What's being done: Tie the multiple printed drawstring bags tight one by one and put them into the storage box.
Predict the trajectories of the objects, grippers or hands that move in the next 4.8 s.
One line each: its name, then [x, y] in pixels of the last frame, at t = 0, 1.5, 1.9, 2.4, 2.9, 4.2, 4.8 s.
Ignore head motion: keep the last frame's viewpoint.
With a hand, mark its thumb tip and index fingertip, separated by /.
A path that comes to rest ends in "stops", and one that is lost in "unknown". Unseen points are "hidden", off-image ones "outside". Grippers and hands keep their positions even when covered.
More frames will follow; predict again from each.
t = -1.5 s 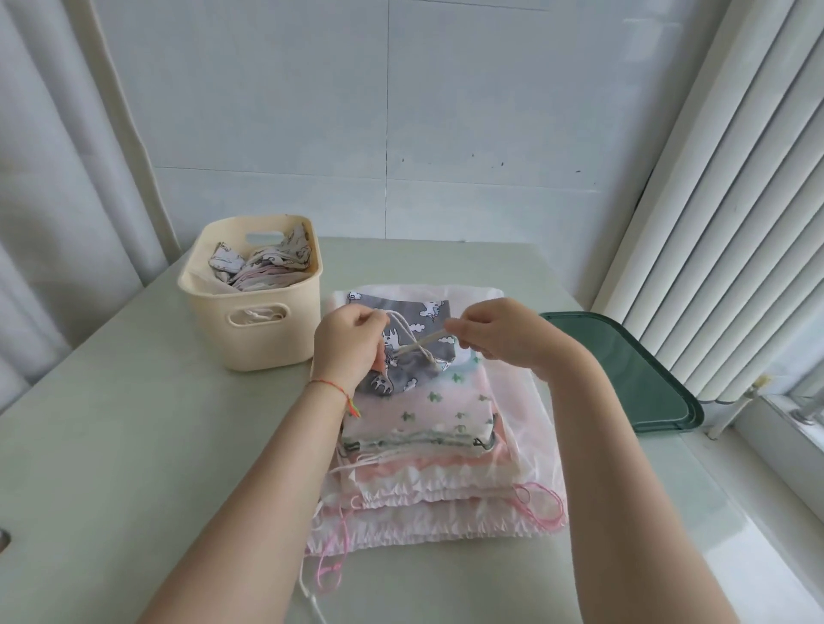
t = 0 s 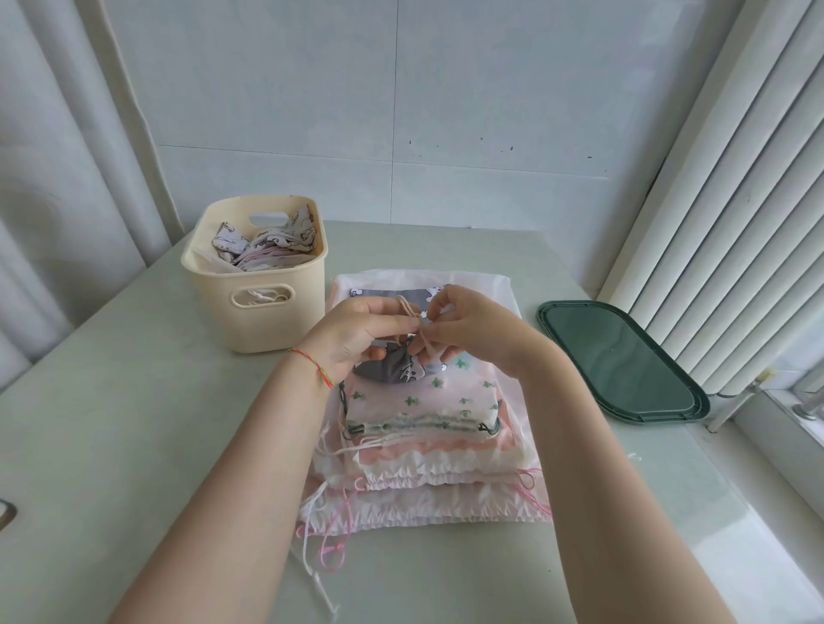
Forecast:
gray printed drawstring bag: [399, 347] [413, 357] [413, 352] [421, 330] [412, 336] [419, 328] [425, 333]
left hand: [420, 324]/[421, 315] [415, 324]/[394, 320] [415, 309]/[416, 320] [406, 312]/[396, 315] [380, 304]/[371, 316] [415, 289]/[408, 317] [418, 316]/[425, 327]
right hand: [424, 331]/[431, 321] [418, 330]/[415, 304] [422, 326]/[420, 311] [447, 288]/[448, 310] [420, 325]/[430, 314] [428, 339]/[427, 339] [434, 331]/[446, 343]

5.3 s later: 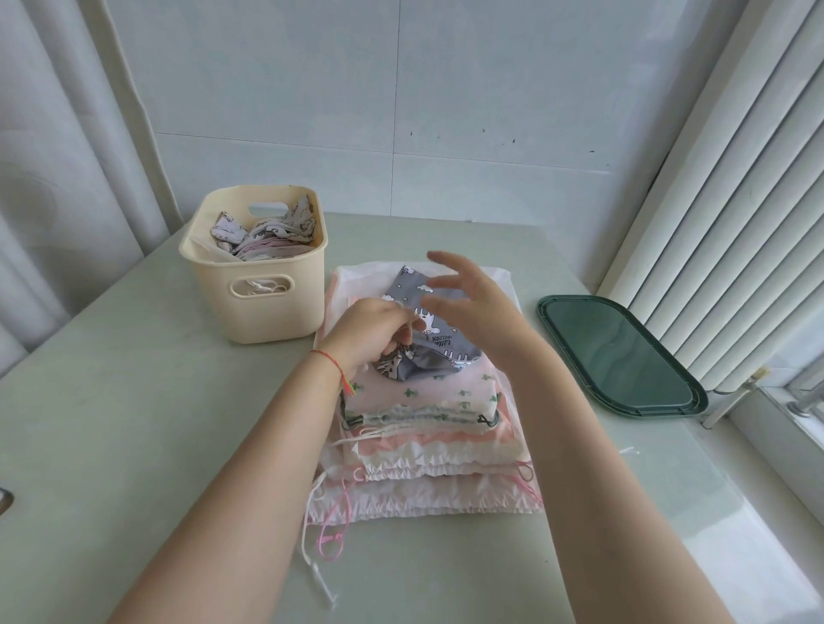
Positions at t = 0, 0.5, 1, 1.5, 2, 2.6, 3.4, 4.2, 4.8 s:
gray printed drawstring bag: [426, 331] [423, 340] [415, 334] [414, 341] [412, 342] [446, 294] [438, 354] [442, 339] [424, 343]
left hand: [412, 309]/[421, 328] [408, 309]/[415, 322] [404, 307]/[409, 304] [415, 307]/[403, 307] [412, 320]/[407, 332] [408, 313]/[415, 311] [411, 318]/[408, 318] [389, 324]/[408, 307] [393, 324]/[382, 339]
right hand: [423, 299]/[422, 261] [419, 318]/[418, 315] [417, 318]/[427, 314] [415, 317]/[418, 311] [417, 309]/[411, 309] [418, 317]/[418, 332] [432, 319]/[423, 314] [445, 311]/[431, 308] [441, 333]/[442, 319]

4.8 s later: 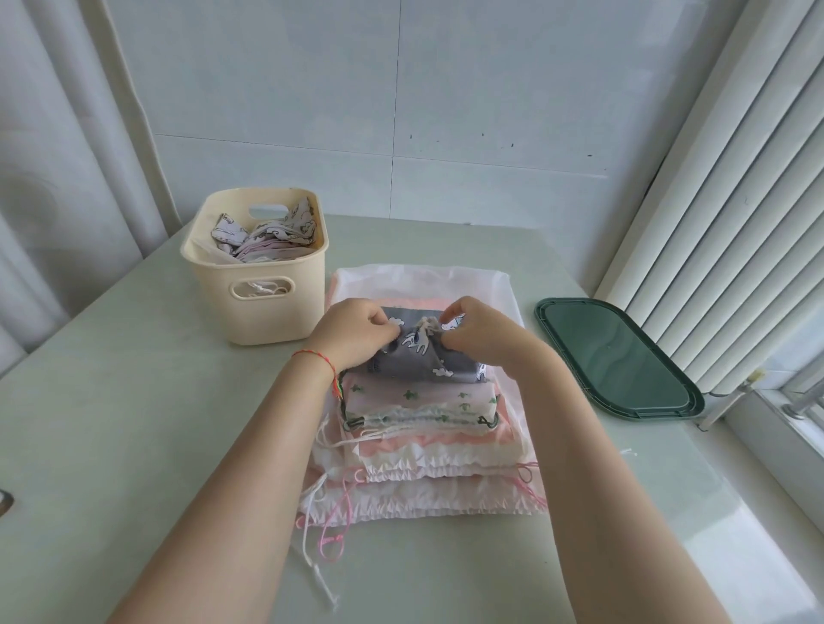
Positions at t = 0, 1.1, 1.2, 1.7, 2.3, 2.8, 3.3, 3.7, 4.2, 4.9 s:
gray printed drawstring bag: [424, 345] [420, 337] [419, 337] [422, 338] [425, 322] [430, 274] [247, 149] [232, 178] [246, 228] [268, 242]
left hand: [393, 326]/[382, 341] [406, 337]/[402, 309] [406, 340]/[398, 309] [406, 341]/[395, 309] [398, 303]/[393, 314] [338, 258]/[343, 242] [192, 247]/[197, 262] [190, 218]/[192, 231] [201, 235]/[218, 232] [190, 200]/[197, 191]
right hand: [441, 335]/[442, 321] [418, 309]/[432, 308] [415, 311]/[431, 305] [426, 324]/[438, 310] [455, 292]/[448, 293] [447, 248]/[443, 254] [272, 136]/[273, 136] [261, 170]/[237, 154] [259, 235]/[256, 220] [262, 207]/[246, 212]

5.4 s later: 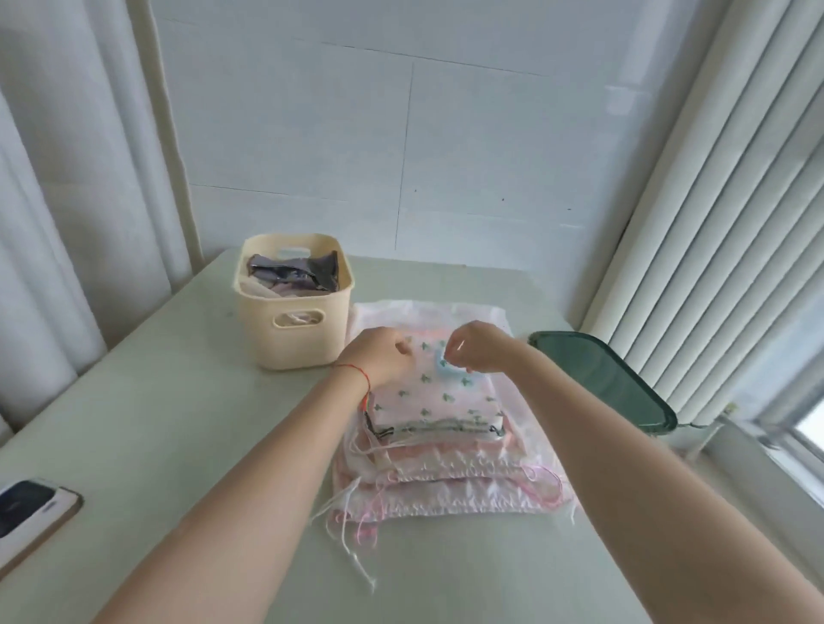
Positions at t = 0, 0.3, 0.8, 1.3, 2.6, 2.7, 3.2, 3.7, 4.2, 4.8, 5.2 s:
translucent cactus-print drawstring bag: [429, 386] [429, 386] [431, 374] [428, 368] [432, 377] [430, 373] [436, 376] [440, 367] [439, 375] stops
left hand: [404, 357]/[409, 366] [412, 371]/[410, 384] [419, 396]/[416, 400] [380, 366]/[390, 366] [382, 342]/[380, 362] [393, 349]/[394, 372] [386, 352]/[394, 375] [441, 366]/[436, 371] [425, 379]/[436, 394] [453, 405]/[455, 419] [447, 378]/[451, 407]
right hand: [457, 357]/[455, 366] [448, 426]/[446, 414] [452, 382]/[453, 383] [489, 375]/[492, 390] [479, 361]/[475, 392] [471, 365]/[466, 396] [499, 358]/[500, 386] [433, 398]/[437, 406] [467, 374]/[492, 365] [463, 365]/[468, 395] [473, 379]/[454, 367]

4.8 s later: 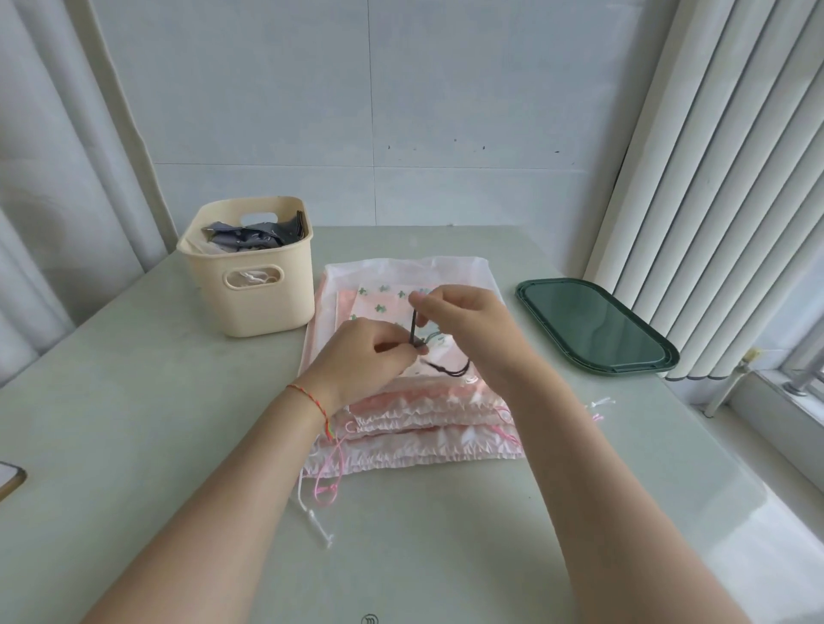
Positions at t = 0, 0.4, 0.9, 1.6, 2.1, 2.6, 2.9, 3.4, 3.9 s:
translucent cactus-print drawstring bag: [407, 324] [404, 323] [401, 320] [405, 332] stops
left hand: [411, 345]/[416, 361] [402, 317]/[411, 348] [388, 312]/[404, 332] [405, 344]/[407, 325] [396, 330]/[399, 321] [393, 323]/[392, 316] [398, 320]/[397, 319] [391, 328]/[394, 314] [386, 312]/[395, 317]
right hand: [412, 296]/[421, 329] [431, 315]/[410, 305] [407, 321]/[416, 337] [427, 329]/[415, 313] [420, 335]/[412, 315] [427, 336]/[413, 314] [413, 331]/[410, 311] [410, 326]/[410, 308] [415, 327]/[416, 327]

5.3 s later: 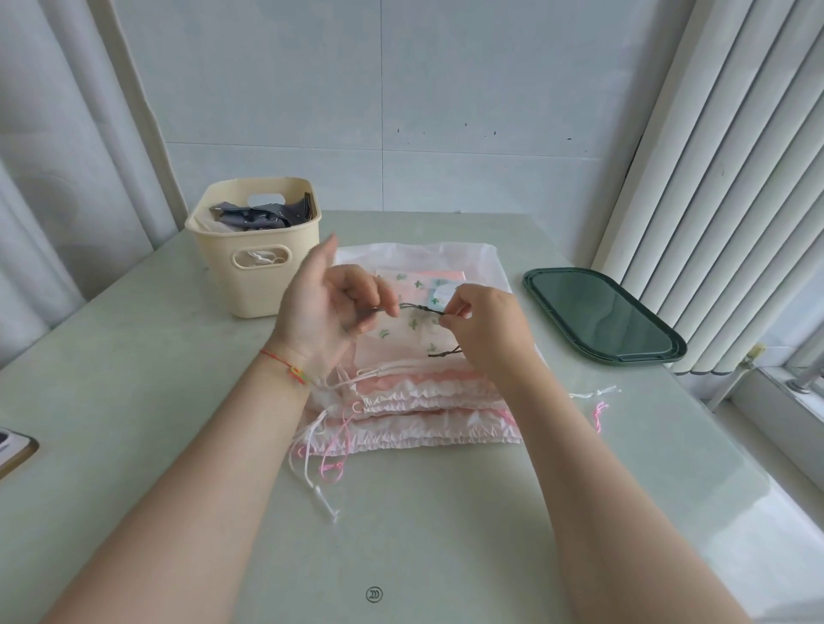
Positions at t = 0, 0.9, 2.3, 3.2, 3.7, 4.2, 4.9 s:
left hand: [348, 243]/[371, 297] [382, 303]/[393, 327] [399, 293]/[412, 319] [396, 292]/[393, 281] [410, 299]/[394, 302] [407, 313]/[394, 297] [405, 314]/[405, 307]
right hand: [446, 315]/[449, 316] [436, 315]/[436, 318] [423, 307]/[404, 294] [414, 319]/[418, 301] [415, 309]/[413, 294] [422, 303]/[412, 301] [426, 319]/[417, 324]

